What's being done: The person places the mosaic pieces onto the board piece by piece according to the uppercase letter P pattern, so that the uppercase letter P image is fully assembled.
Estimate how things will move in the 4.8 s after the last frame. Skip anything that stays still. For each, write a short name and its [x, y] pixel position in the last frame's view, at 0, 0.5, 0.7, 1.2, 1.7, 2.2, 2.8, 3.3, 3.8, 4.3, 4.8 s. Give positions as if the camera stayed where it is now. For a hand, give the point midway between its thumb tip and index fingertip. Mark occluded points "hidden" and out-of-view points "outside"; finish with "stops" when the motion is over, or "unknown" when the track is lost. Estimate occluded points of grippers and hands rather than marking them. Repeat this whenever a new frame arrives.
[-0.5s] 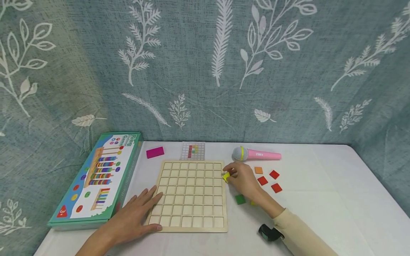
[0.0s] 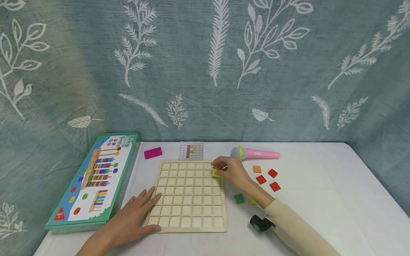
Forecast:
yellow quarter-circle tile: [216, 174] [200, 172] stops
orange square tile: [257, 169] [257, 169] [257, 169] [257, 169] [257, 169] [257, 169] [257, 169] [256, 169] [247, 168] [232, 166] [210, 169]
right hand: [205, 167] [190, 165] [188, 166] [187, 170] [191, 166] [220, 165] [245, 166] [244, 166] [236, 164] [221, 162] [199, 166]

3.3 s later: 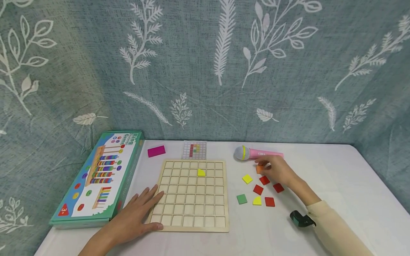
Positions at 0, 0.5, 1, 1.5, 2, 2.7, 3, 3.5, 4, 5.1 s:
orange square tile: [260, 169] [251, 168] [235, 166] [213, 169] [195, 172] stops
right hand: [247, 166] [239, 164] [224, 162] [202, 166] [184, 168] [183, 168] [183, 168] [197, 163] [230, 164] [264, 175]

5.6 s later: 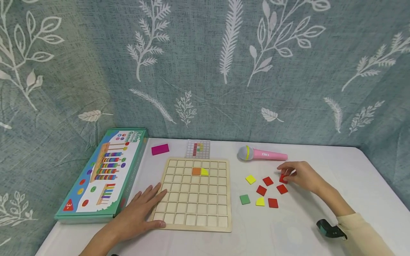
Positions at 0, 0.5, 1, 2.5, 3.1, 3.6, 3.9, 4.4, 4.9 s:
red square tile: [284, 178] [276, 174] [259, 170] [199, 169] [187, 170] stops
right hand: [270, 173] [263, 168] [246, 166] [189, 164] [177, 165] [178, 165] [178, 166] [188, 163] [221, 165]

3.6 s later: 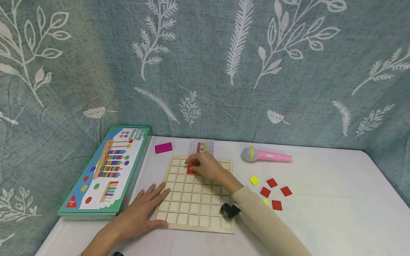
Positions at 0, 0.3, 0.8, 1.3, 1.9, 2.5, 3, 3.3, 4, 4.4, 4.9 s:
red square tile: [272, 183] [272, 183] [272, 183] [272, 183] [272, 183] [273, 182] [274, 183] [269, 179] [241, 175] [225, 173] [203, 175]
right hand: [181, 165] [181, 166] [191, 164] [224, 166] [256, 174] [260, 179] [260, 177] [255, 174] [228, 169] [212, 168] [191, 169]

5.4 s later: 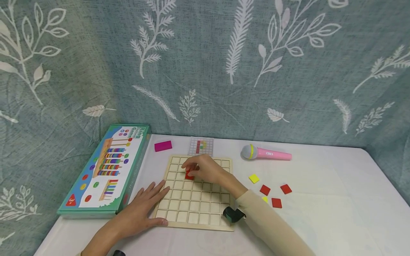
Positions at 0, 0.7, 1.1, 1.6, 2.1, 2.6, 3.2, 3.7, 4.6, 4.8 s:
red square tile: [286, 189] [286, 189] [286, 189] [286, 189] [286, 189] [286, 189] [289, 189] [279, 185] [228, 181] [217, 178]
right hand: [178, 170] [178, 172] [178, 172] [199, 174] [232, 175] [262, 179] [273, 187] [266, 178] [217, 174] [207, 171]

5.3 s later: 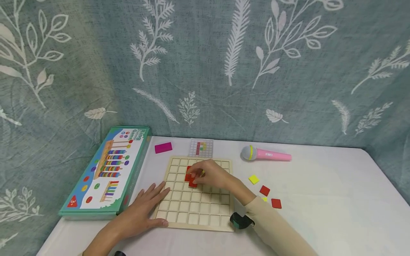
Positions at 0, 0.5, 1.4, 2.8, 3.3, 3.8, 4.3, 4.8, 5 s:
red square tile: [265, 191] [265, 191] [265, 191] [265, 191] [264, 191] [264, 192] [254, 186] [227, 186] [216, 188]
right hand: [182, 177] [177, 179] [177, 181] [245, 180] [251, 187] [251, 185] [242, 180] [216, 181] [205, 184]

